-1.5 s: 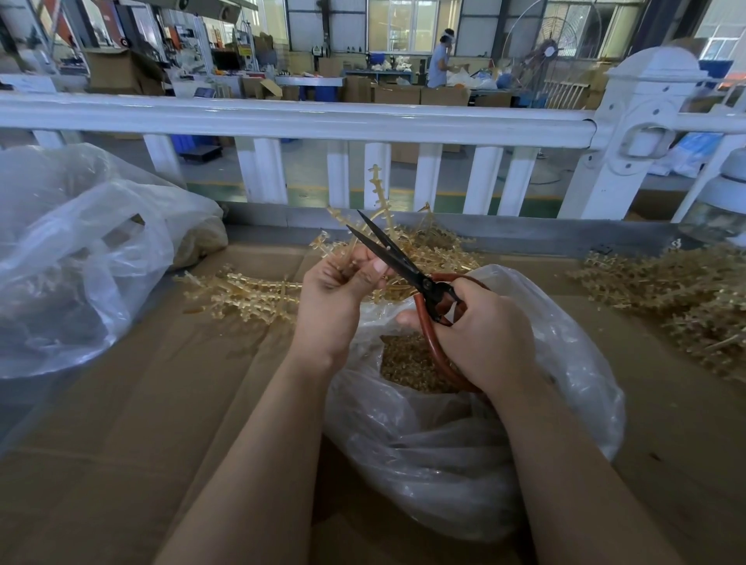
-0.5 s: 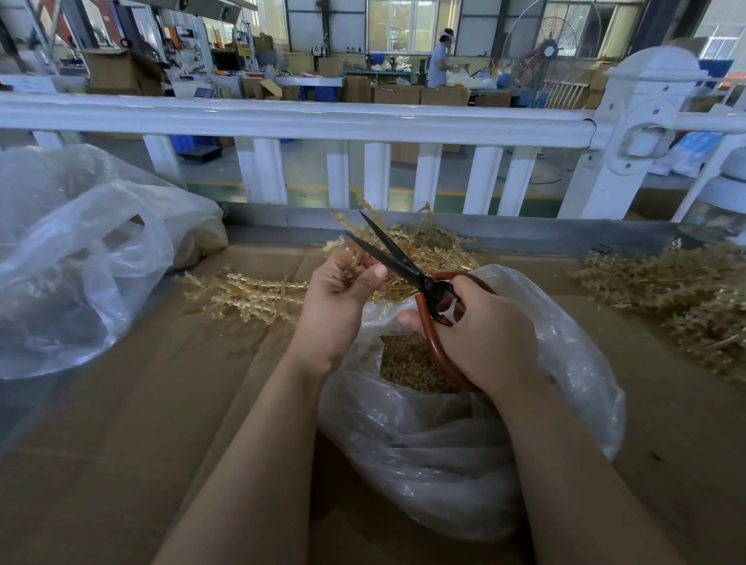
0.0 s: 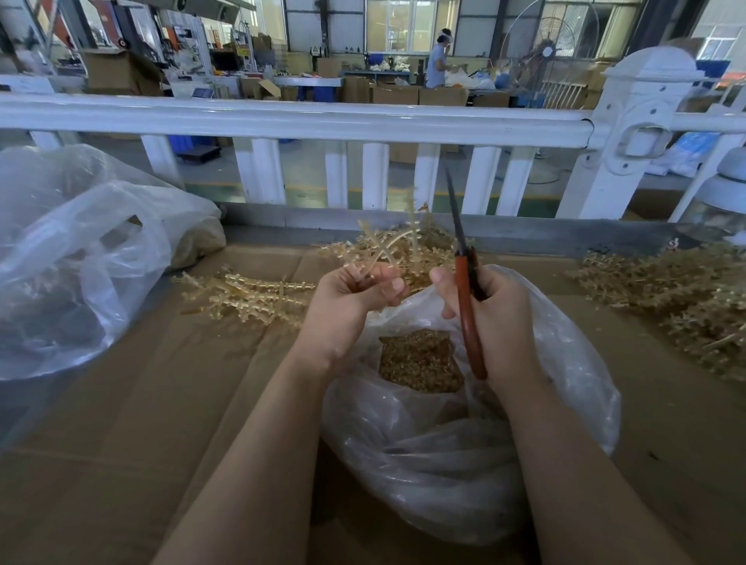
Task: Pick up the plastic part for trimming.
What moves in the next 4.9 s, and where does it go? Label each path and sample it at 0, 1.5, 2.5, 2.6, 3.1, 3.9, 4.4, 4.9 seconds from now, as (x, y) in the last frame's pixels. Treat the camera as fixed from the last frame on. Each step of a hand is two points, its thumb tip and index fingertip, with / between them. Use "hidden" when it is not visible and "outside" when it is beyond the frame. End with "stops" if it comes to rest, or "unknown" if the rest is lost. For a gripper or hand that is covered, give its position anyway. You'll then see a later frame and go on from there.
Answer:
red-handled scissors: (465, 262) (425, 287) (425, 286) (424, 286) (425, 287) (426, 286) (426, 286) (436, 276)
gold plastic sprig: (382, 250) (367, 240) (371, 235) (371, 235) (366, 246) (372, 240) (375, 240) (387, 259)
left hand: (402, 287)/(399, 279) (382, 267)/(374, 276) (374, 262)/(374, 263) (373, 262)/(371, 264) (374, 267)/(377, 263) (379, 266)/(380, 261) (378, 265)/(384, 265) (389, 275)/(392, 275)
right hand: (432, 268)/(441, 298) (394, 313)/(431, 303) (400, 310)/(432, 305) (401, 310)/(430, 304) (397, 306)/(440, 309) (403, 306)/(437, 305) (398, 307)/(442, 316) (409, 294)/(425, 298)

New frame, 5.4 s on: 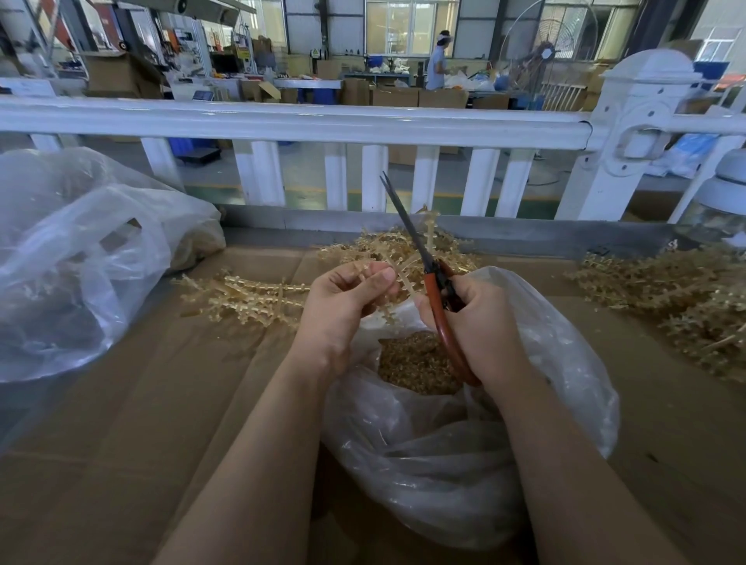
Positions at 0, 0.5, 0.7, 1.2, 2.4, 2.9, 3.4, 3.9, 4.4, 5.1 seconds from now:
red-handled scissors: (435, 273) (422, 283) (417, 290) (418, 290) (421, 288) (421, 290) (424, 291) (425, 290) (426, 290) (425, 282)
left hand: (395, 276)/(393, 274) (374, 265)/(379, 270) (387, 270)/(386, 279) (380, 271)/(381, 279) (383, 276)/(384, 275) (382, 282)/(385, 279) (369, 273)/(378, 271) (369, 272)/(377, 271) (369, 280)/(373, 284) (376, 271)/(381, 275)
right hand: (411, 298)/(423, 298) (389, 310)/(418, 291) (386, 318)/(419, 301) (385, 324)/(416, 296) (390, 315)/(432, 310) (396, 313)/(430, 310) (397, 314)/(433, 309) (399, 314)/(431, 309) (398, 311)/(434, 310) (397, 304)/(429, 317)

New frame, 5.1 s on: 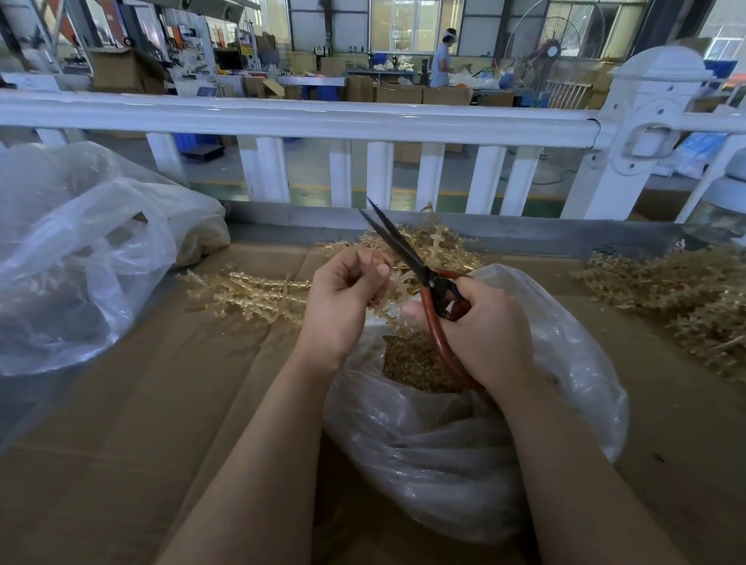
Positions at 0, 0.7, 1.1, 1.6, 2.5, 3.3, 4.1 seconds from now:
red-handled scissors: (430, 280) (472, 254) (489, 249) (466, 262) (428, 286) stops
gold plastic sprig: (402, 270) (427, 254) (435, 261) (396, 257) (365, 242) stops
left hand: (381, 268)/(386, 273) (402, 275)/(391, 265) (436, 304)/(437, 300) (385, 264)/(384, 271) (366, 259)/(371, 261) stops
right hand: (402, 302)/(433, 315) (438, 279)/(442, 291) (452, 271)/(455, 296) (428, 273)/(450, 300) (403, 311)/(435, 301) (400, 314)/(434, 309) (401, 311)/(435, 309)

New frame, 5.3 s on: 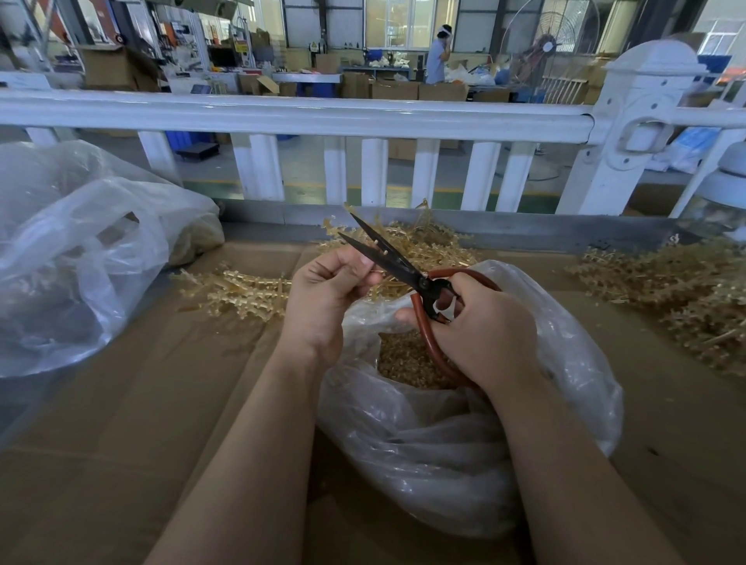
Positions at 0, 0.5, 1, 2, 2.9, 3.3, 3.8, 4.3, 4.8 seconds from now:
red-handled scissors: (424, 283) (422, 284) (423, 283) (435, 267) (426, 276) (424, 282) stops
gold plastic sprig: (364, 238) (365, 236) (366, 234) (393, 255) (368, 235) (365, 239) stops
left hand: (370, 261)/(374, 265) (370, 261)/(375, 262) (373, 265)/(375, 261) (404, 289)/(402, 284) (371, 258)/(372, 272) (366, 261)/(370, 270) stops
right hand: (397, 307)/(434, 305) (398, 310)/(431, 307) (397, 305)/(429, 302) (408, 289)/(417, 294) (401, 298)/(432, 292) (395, 308)/(431, 297) (398, 309)/(427, 306) (397, 306)/(423, 293) (397, 308)/(434, 312)

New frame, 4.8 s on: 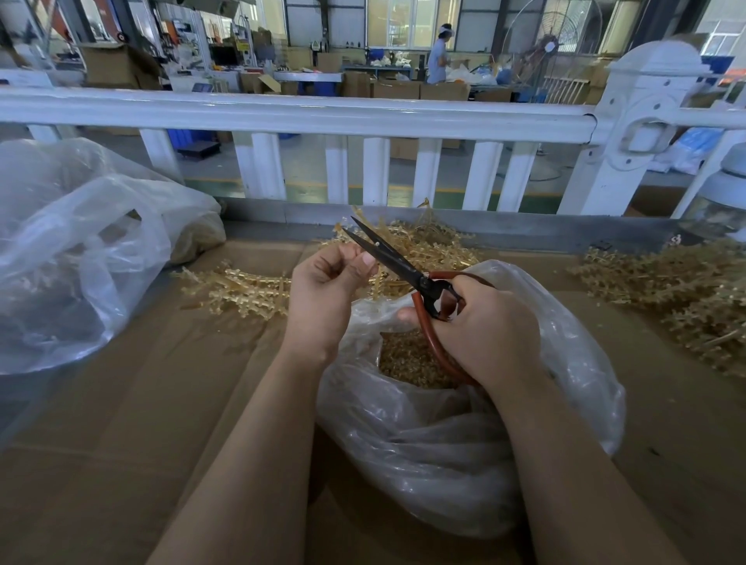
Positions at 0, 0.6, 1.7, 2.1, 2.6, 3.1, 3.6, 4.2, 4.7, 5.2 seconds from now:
red-handled scissors: (424, 283) (426, 283) (424, 283) (424, 281) (441, 267) (435, 266) (435, 266) (423, 280) stops
gold plastic sprig: (365, 239) (366, 238) (377, 244) (378, 244) (401, 258) (404, 265) (403, 264) (387, 257) (382, 254) (382, 252)
left hand: (368, 258)/(370, 268) (367, 259)/(367, 275) (376, 263)/(374, 278) (377, 262)/(380, 273) (403, 282)/(401, 293) (410, 285)/(403, 276) (402, 274)/(400, 282) (371, 260)/(380, 268) stops
right hand: (400, 306)/(436, 311) (399, 305)/(439, 304) (399, 304)/(441, 312) (398, 306)/(439, 309) (413, 289)/(421, 289) (412, 294)/(421, 294) (419, 292)/(425, 280) (395, 309)/(437, 300) stops

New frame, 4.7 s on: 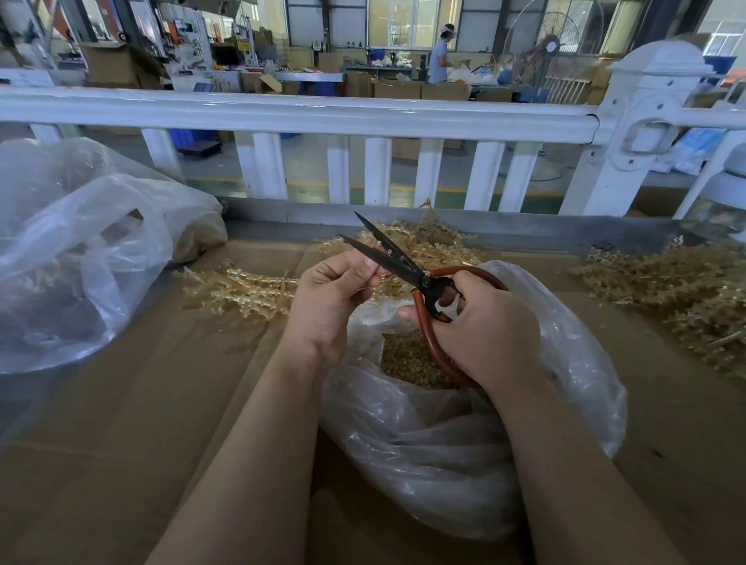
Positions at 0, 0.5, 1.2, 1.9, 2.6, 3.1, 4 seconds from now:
left hand: (378, 264)/(384, 269) (379, 262)/(380, 271) (380, 267)/(383, 249) (370, 265)/(382, 264) (375, 265)/(382, 275) (373, 264)/(383, 270) (366, 266)/(375, 268)

